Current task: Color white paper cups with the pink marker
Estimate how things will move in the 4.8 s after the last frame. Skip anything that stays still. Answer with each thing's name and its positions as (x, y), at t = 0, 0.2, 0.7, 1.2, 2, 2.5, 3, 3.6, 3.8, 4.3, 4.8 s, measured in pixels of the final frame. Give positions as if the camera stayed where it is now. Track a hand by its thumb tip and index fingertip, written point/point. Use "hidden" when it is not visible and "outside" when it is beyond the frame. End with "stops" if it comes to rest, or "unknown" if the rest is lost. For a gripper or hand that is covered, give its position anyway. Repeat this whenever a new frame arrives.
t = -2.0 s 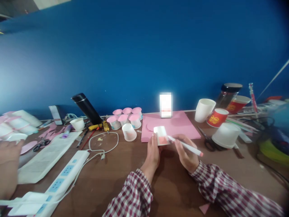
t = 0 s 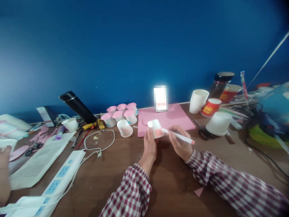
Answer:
pink marker with white barrel: (178, 136) (177, 136) (176, 137) (177, 139) (180, 130) (180, 133) stops
right hand: (168, 131)/(168, 132) (168, 132)/(168, 133) (167, 133)/(166, 134) (167, 135)/(166, 136) (172, 127)/(172, 126) (171, 129)/(170, 128) stops

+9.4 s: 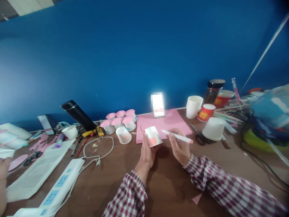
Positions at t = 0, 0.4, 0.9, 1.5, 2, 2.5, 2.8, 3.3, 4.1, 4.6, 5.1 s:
pink marker with white barrel: (177, 137) (177, 140) (176, 140) (172, 140) (172, 140) (172, 140) (173, 140) (173, 139) stops
left hand: (146, 133)/(154, 131) (150, 134)/(155, 131) (152, 135)/(156, 134) stops
right hand: (170, 133)/(169, 132) (169, 137)/(167, 134) (169, 137)/(167, 134) (165, 139)/(163, 136) (165, 138)/(163, 136) (165, 138)/(163, 136) (165, 138)/(164, 137) (165, 137)/(164, 136) (166, 137)/(165, 137) (165, 137)/(164, 136) (167, 136)/(166, 135)

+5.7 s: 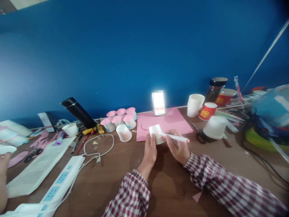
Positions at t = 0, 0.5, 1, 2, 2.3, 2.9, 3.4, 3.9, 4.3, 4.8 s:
white paper cup with pink patch: (156, 134) (156, 133) (155, 133) (149, 131) (145, 130) (160, 135) stops
pink marker with white barrel: (174, 137) (175, 136) (176, 136) (164, 134) (167, 128) (180, 137) (236, 119) (214, 113) (224, 127) (210, 135)
plain white paper cup: (215, 127) (215, 127) (215, 127) (215, 127) (215, 127) (215, 127) (216, 128) (205, 115) (200, 120) (200, 120)
right hand: (167, 136)/(165, 135) (167, 135)/(165, 135) (169, 133)/(167, 130) (156, 147)/(162, 125) (165, 135)/(166, 123) (174, 136)/(170, 130) (217, 123)/(232, 113) (200, 118)/(212, 105) (214, 130)/(218, 127) (193, 139)/(197, 138)

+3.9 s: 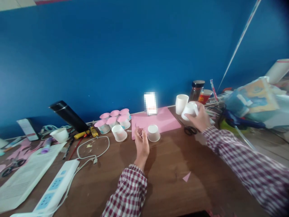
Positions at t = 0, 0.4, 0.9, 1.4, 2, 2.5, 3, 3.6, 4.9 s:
pink marker with white barrel: (196, 110) (205, 121) (193, 127) (166, 131) (159, 137) (159, 136) (159, 136) (159, 137) (160, 139)
pink marker cap: hidden hidden hidden (151, 132) (150, 131) (152, 132) (153, 134) (155, 135) (156, 137)
left hand: (143, 129)/(140, 126) (142, 130)/(138, 125) (163, 138)/(164, 135) (150, 130)/(153, 134) (148, 129)/(150, 131) (150, 130)/(152, 131) (151, 131)/(151, 131) (153, 132)/(153, 131) (155, 133)/(158, 136)
right hand: (186, 114)/(194, 103) (198, 124)/(200, 121) (180, 132)/(184, 131) (163, 131)/(160, 135) (161, 140)/(156, 136) (161, 140)/(157, 136) (162, 139)/(157, 136) (162, 139)/(157, 137) (161, 140)/(156, 141)

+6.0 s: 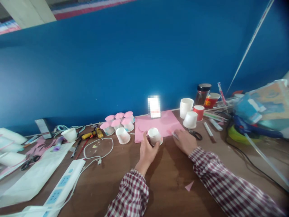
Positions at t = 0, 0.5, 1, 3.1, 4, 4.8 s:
white paper cup with pink patch: (155, 136) (155, 133) (157, 132) (159, 142) stops
pink marker with white barrel: (176, 135) hidden hidden (157, 145) (167, 147) (172, 135)
pink marker cap: (173, 132) hidden hidden (152, 138) (128, 138) hidden
left hand: (158, 142)/(149, 131) (154, 137)/(152, 132) (159, 139)/(154, 131) (151, 135)/(156, 138) (124, 131)/(127, 135) (147, 144)/(140, 137)
right hand: (174, 135)/(175, 135) (166, 140)/(163, 133) (166, 139)/(165, 139) (159, 147)/(155, 152) (167, 147)/(162, 150) (173, 138)/(169, 133)

